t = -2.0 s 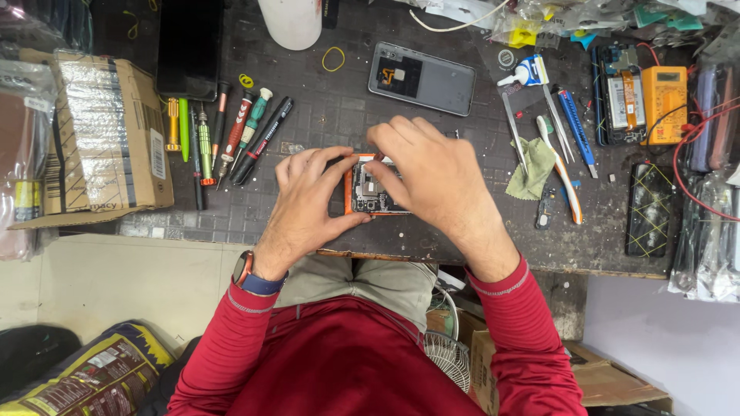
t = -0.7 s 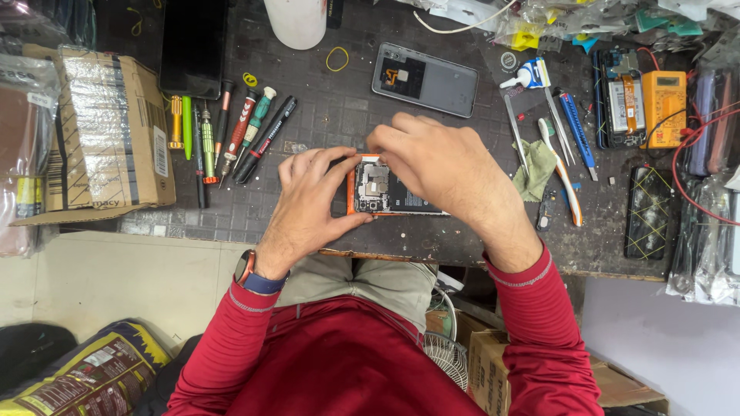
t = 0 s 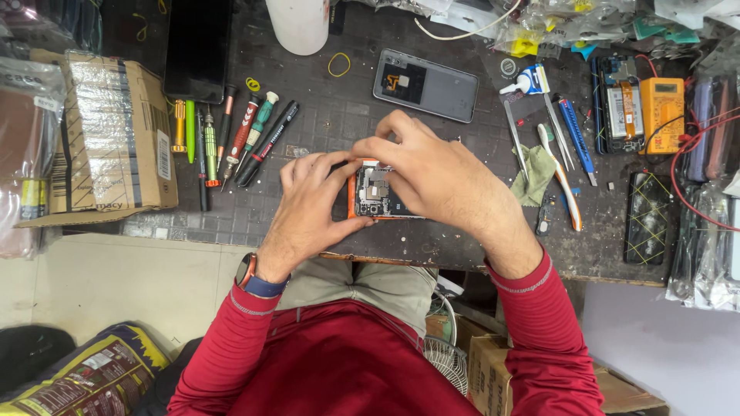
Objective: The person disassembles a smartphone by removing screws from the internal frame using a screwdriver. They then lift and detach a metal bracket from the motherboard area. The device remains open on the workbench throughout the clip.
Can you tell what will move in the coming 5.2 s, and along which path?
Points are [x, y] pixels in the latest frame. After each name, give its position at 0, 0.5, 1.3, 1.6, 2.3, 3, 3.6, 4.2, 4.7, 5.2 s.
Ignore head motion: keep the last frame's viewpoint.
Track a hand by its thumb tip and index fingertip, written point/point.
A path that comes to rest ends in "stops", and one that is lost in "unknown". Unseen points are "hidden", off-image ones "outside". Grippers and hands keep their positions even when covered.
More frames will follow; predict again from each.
pink precision screwdriver: hidden hidden [403, 156] [418, 167] [466, 165] [402, 168] [376, 178] [374, 182] [373, 186] [372, 179]
left hand: [369, 226]/[357, 164] [370, 227]/[358, 165] [373, 222]/[358, 162] [378, 200]/[374, 173] [433, 140]/[428, 125] [336, 195]/[337, 174] [343, 200]/[351, 179] [327, 188]/[322, 151] [298, 182]/[297, 137] [371, 224]/[348, 156]
right hand: [393, 171]/[362, 148] [380, 166]/[384, 147] [413, 158]/[415, 139] [422, 167]/[431, 156] [482, 163]/[498, 152] [375, 180]/[424, 137] [363, 189]/[380, 161] [368, 189]/[368, 167] [382, 185]/[377, 173] [375, 183]/[377, 166]

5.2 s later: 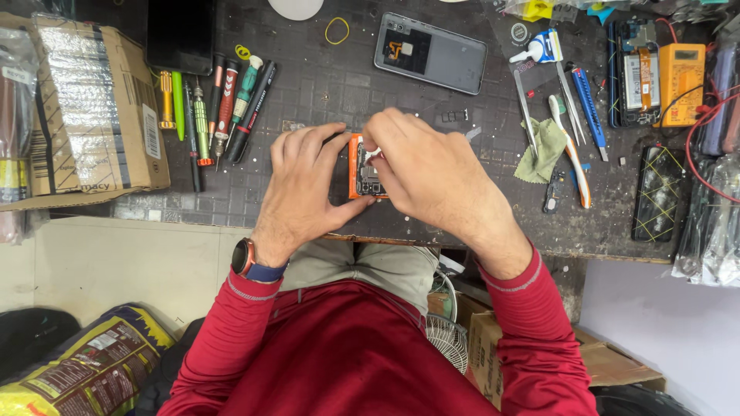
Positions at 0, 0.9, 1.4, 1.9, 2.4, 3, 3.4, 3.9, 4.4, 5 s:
pink precision screwdriver: [372, 155] [374, 157] [375, 159] [393, 159] [410, 160] [468, 158] [443, 145] [408, 131] [399, 134] [354, 136]
left hand: [372, 202]/[347, 131] [368, 203]/[347, 133] [369, 202]/[346, 131] [368, 203]/[347, 133] [363, 179]/[364, 167] [405, 117]/[413, 104] [386, 92]/[386, 61] [371, 206]/[347, 138] [371, 206]/[356, 143] [367, 201]/[350, 144]
right hand: [376, 160]/[377, 140] [384, 170]/[370, 149] [376, 167]/[376, 140] [373, 153]/[385, 137] [413, 163]/[416, 152] [490, 159]/[501, 147] [415, 150]/[476, 117] [388, 141]/[441, 95] [382, 142]/[425, 101] [357, 145]/[352, 112]

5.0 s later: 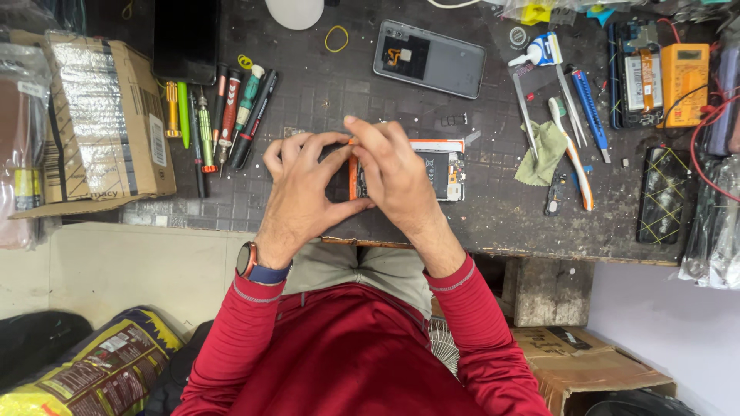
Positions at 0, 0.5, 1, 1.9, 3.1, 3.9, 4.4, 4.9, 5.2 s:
pink precision screwdriver: [356, 142] [361, 138] [365, 136] [375, 134] [376, 133] [383, 135] [427, 159] [432, 175] [430, 176]
left hand: [370, 206]/[353, 150] [371, 205]/[354, 145] [372, 203]/[353, 145] [373, 206]/[355, 146] [372, 207]/[355, 145] [372, 203]/[353, 144] [356, 156]/[352, 147] [346, 148]/[341, 145] [345, 146]/[340, 144]
right hand: [359, 151]/[353, 118] [362, 144]/[374, 110] [373, 149]/[366, 135] [369, 141]/[369, 118] [370, 147]/[376, 108] [395, 138]/[394, 125] [432, 155]/[441, 152] [439, 173]/[450, 170] [436, 175]/[449, 170]

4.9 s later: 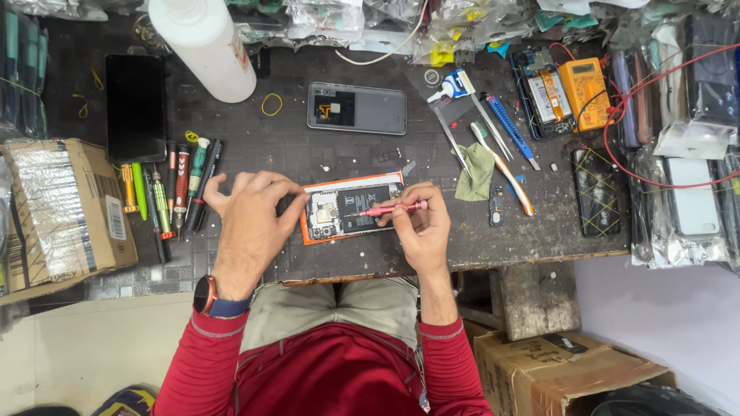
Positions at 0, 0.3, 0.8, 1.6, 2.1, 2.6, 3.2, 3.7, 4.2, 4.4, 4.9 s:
pink precision screwdriver: [390, 209] [388, 211] [388, 209] [401, 204] [407, 206] [377, 212] [379, 214] hidden hidden hidden hidden
left hand: [304, 198]/[300, 196] [304, 196]/[299, 195] [308, 196]/[302, 197] [304, 191]/[298, 193] [303, 183]/[298, 181] [293, 189]/[293, 191] [297, 189]/[296, 189] [311, 218]/[305, 203] [310, 217]/[303, 198] stops
right hand: [396, 206]/[405, 202] [394, 208]/[404, 202] [392, 208]/[402, 200] [408, 203]/[420, 196] [397, 207]/[441, 180] [363, 220]/[390, 192] [366, 222]/[392, 194] [335, 242]/[319, 225] [326, 234]/[331, 220] [338, 221]/[343, 207] [339, 225]/[335, 214]

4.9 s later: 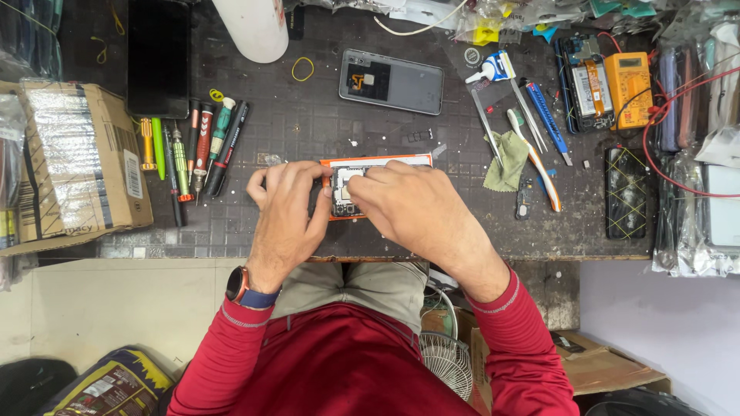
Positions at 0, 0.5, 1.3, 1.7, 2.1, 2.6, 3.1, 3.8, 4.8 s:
pink precision screwdriver: hidden hidden hidden hidden [369, 201] [373, 192] [389, 181] [425, 180] [426, 185]
left hand: [326, 192]/[326, 170] [328, 190]/[328, 171] [328, 192]/[326, 171] [327, 189]/[327, 169] [327, 192]/[327, 171] [328, 192]/[327, 171] [343, 200]/[341, 198] [357, 123]/[358, 119] [355, 167]/[316, 137]
right hand: [359, 204]/[357, 192] [368, 199]/[361, 186] [357, 213]/[352, 186] [364, 210]/[363, 186] [368, 213]/[371, 187] [378, 197]/[374, 183] [396, 182]/[399, 171] [435, 175]/[447, 157] [437, 179]/[448, 162]

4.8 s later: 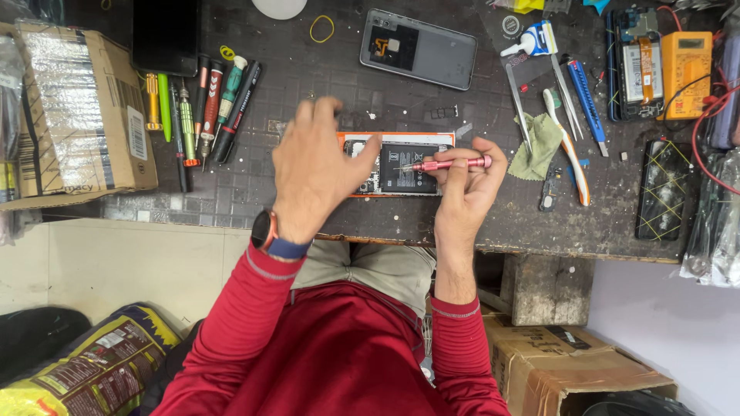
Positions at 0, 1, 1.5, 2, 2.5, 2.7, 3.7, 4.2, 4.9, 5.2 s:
pink precision screwdriver: [447, 164] [451, 167] [454, 167] [466, 164] [441, 178] [440, 179] [417, 205] [412, 200] [405, 192] [422, 192]
left hand: [374, 140]/[336, 105] [379, 160]/[345, 127] [364, 152]/[359, 137] [372, 202]/[367, 138] [376, 209]/[375, 139] stops
right hand: [461, 158]/[474, 141] [463, 160]/[478, 144] [465, 161]/[482, 145] [445, 164]/[503, 145] [419, 186]/[478, 150] [416, 188]/[473, 152] [401, 203]/[423, 189] [401, 202]/[415, 189] [411, 210]/[412, 188] [422, 200]/[425, 184]

